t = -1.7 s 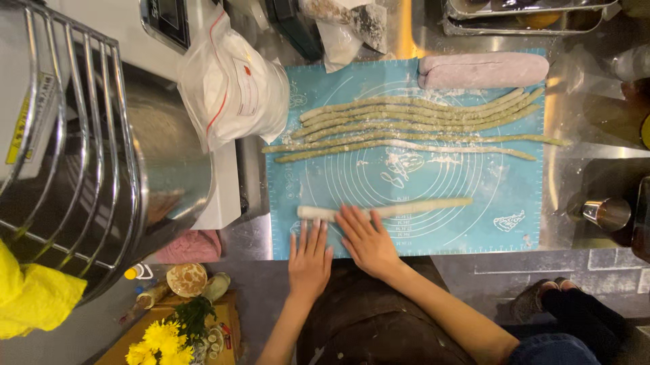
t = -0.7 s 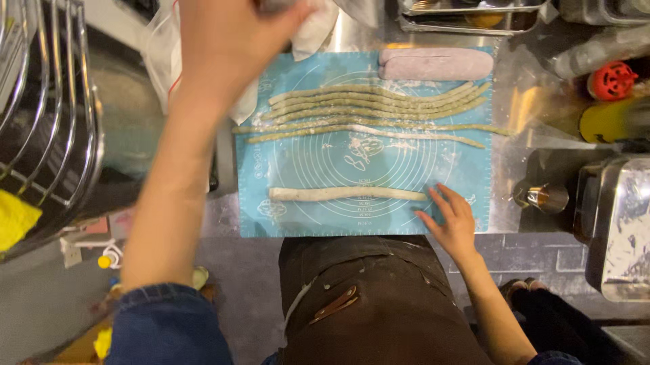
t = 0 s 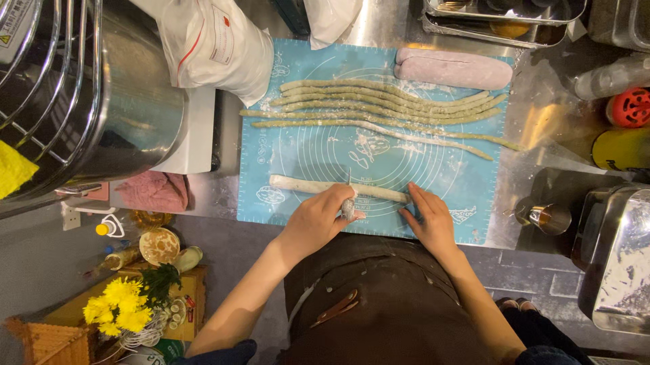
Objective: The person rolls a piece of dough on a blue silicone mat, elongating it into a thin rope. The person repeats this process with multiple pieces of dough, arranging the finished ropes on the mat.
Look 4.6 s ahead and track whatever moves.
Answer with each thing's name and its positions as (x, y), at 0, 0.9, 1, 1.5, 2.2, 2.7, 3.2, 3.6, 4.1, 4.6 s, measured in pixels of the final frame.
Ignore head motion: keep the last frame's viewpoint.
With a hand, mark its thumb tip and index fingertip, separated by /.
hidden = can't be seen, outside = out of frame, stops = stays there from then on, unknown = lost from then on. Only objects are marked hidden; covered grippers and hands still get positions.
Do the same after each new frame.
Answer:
wooden-handled metal scraper: (347, 201) (328, 36) (334, 31) (344, 26) stops
pale green dough rope: (350, 190) (400, 195) (406, 196) (404, 194) (404, 194) (402, 208) (407, 187) (407, 180) (408, 213) (403, 200)
short floured dough piece: hidden (315, 187) (315, 187) (310, 186) (270, 135) stops
left hand: (360, 219)/(349, 194) (310, 58)/(288, 39) (318, 17)/(294, 4) (302, 135)/(280, 103) (306, 169)/(314, 154) (399, 204)/(395, 174) (395, 155)/(389, 127) (394, 181)/(383, 154) (398, 222)/(392, 195) (394, 206)/(385, 178)
right hand: (403, 211)/(410, 184) (425, 206)/(424, 195) (427, 208)/(427, 193) (333, 197)/(322, 175) (387, 166)/(392, 141) (405, 201)/(423, 176) (410, 153)/(431, 129) (403, 179)/(419, 154) (404, 225)/(419, 197) (396, 213)/(408, 185)

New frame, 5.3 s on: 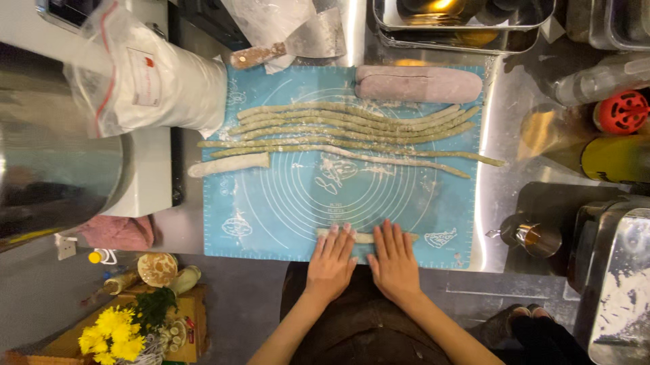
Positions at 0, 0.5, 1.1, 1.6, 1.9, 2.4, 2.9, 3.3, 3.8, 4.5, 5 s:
pale green dough rope: (366, 237) (359, 233) (360, 204) (361, 208) (352, 225) (350, 223) (371, 226) (363, 249) (363, 238) (355, 227) (351, 233)
left hand: (357, 256)/(352, 226) (349, 243)/(349, 213) (363, 178)/(357, 147) (358, 175)/(344, 146) (351, 219)/(341, 191) (347, 206)/(337, 176) (378, 198)/(368, 166) (377, 252)/(371, 219) (372, 239)/(363, 208) (352, 231)/(347, 198) (342, 245)/(337, 213)
right hand: (367, 248)/(378, 218) (362, 229)/(374, 200) (372, 172)/(393, 145) (371, 165)/(393, 141) (362, 201)/(381, 174) (360, 192)/(378, 163) (384, 191)/(403, 164) (377, 239)/(387, 211) (372, 227)/(384, 197) (373, 220)/(386, 192) (372, 233)/(382, 204)

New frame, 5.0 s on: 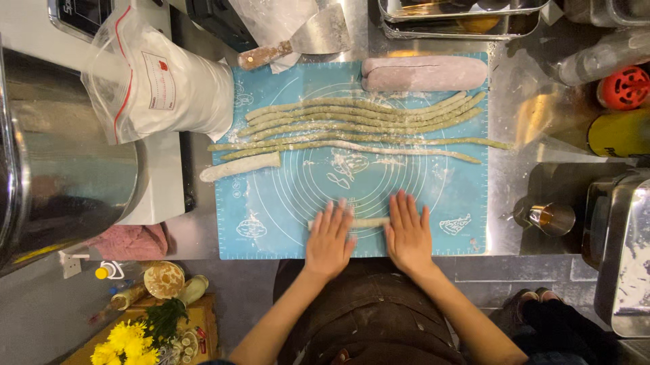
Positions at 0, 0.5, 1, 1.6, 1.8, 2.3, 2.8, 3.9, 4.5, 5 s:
pale green dough rope: (368, 222) (366, 226) (364, 212) (360, 220) (360, 210) (357, 218) (361, 177) (352, 221) (355, 233) (358, 235)
left hand: (357, 236)/(350, 205) (350, 243)/(341, 212) (350, 224)/(337, 191) (337, 232)/(324, 203) (340, 212)/(324, 181) (333, 235)/(315, 206) (348, 125)/(331, 92) (327, 238)/(312, 212) (349, 226)/(338, 197) (350, 229)/(337, 200)
right hand: (385, 223)/(394, 193) (386, 228)/(396, 198) (386, 211)/(398, 181) (387, 216)/(399, 186) (389, 194)/(403, 166) (391, 208)/(406, 181) (362, 138)/(385, 108) (354, 233)/(365, 203) (353, 213)/(362, 184) (357, 215)/(364, 186)

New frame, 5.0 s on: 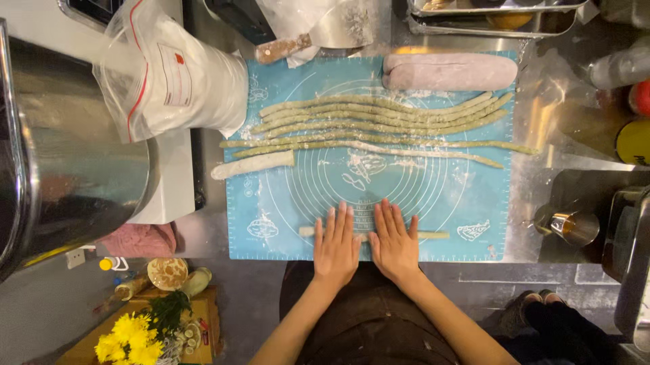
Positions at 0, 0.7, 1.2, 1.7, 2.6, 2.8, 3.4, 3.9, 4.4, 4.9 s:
pale green dough rope: (370, 236) (370, 201) (373, 204) (373, 203) (373, 197) (375, 222) (368, 217) (368, 227) (368, 230) (366, 222)
left hand: (361, 230)/(349, 200) (364, 182)/(348, 155) (389, 173)/(378, 141) (393, 182)/(383, 151) (385, 173)/(375, 141) (364, 223)/(353, 191) (358, 199)/(346, 170) (363, 222)/(351, 190) (360, 224)/(349, 192) (357, 219)/(342, 187)
right hand: (368, 216)/(377, 186) (375, 184)/(391, 154) (397, 190)/(419, 163) (397, 191)/(414, 162) (392, 184)/(410, 156) (405, 215)/(422, 186) (368, 200)/(378, 170) (369, 208)/(375, 178) (370, 205)/(375, 174) (375, 206)/(382, 176)

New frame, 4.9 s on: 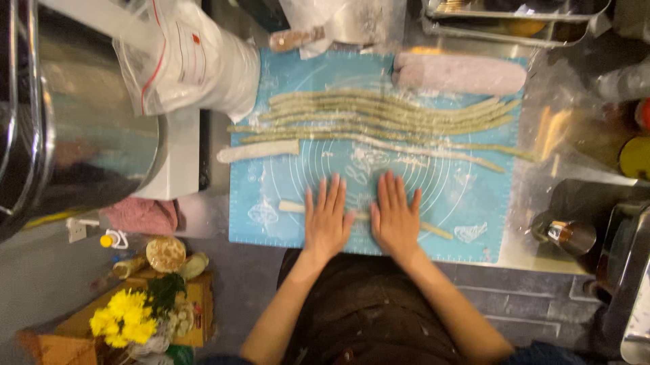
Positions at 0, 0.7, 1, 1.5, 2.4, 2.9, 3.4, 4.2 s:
pale green dough rope: (364, 216) (362, 220) (364, 200) (363, 202) (359, 241) (361, 226) (359, 227) (340, 227)
left hand: (355, 212)/(343, 180) (317, 220)/(305, 190) (330, 175)/(319, 143) (317, 171)/(301, 143) (273, 203)/(254, 174) (306, 187)/(293, 157) (297, 183)/(291, 157) (281, 237)/(275, 211)
right hand: (374, 201)/(383, 172) (396, 217)/(410, 189) (409, 174)/(428, 146) (409, 185)/(429, 159) (432, 221)/(453, 196) (423, 204)/(438, 175) (428, 191)/(450, 165) (306, 219)/(310, 188)

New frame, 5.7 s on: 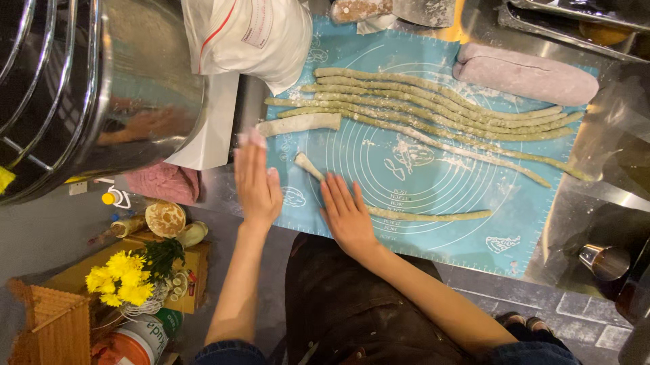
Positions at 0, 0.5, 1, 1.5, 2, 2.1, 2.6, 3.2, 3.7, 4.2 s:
pale green dough rope: (386, 214) (377, 215) (382, 214) (385, 212) (391, 215) (388, 214) (392, 212) (395, 202) (396, 211) (396, 218)
left hand: (277, 165)/(267, 141) (284, 197)/(291, 178) (314, 176)/(313, 144) (326, 166)/(321, 132) (318, 216)/(311, 184) (322, 193)/(317, 160) (329, 183)/(324, 151) (334, 168)/(331, 138) (331, 189)/(322, 158) (323, 214)/(312, 180)
right hand: (322, 206)/(325, 177) (306, 195)/(301, 176) (312, 196)/(312, 185) (320, 198)/(321, 176) (336, 211)/(343, 182) (330, 201)/(339, 170) (331, 182)/(340, 151) (335, 163)/(350, 131) (332, 184)/(342, 151) (327, 204)/(335, 168)

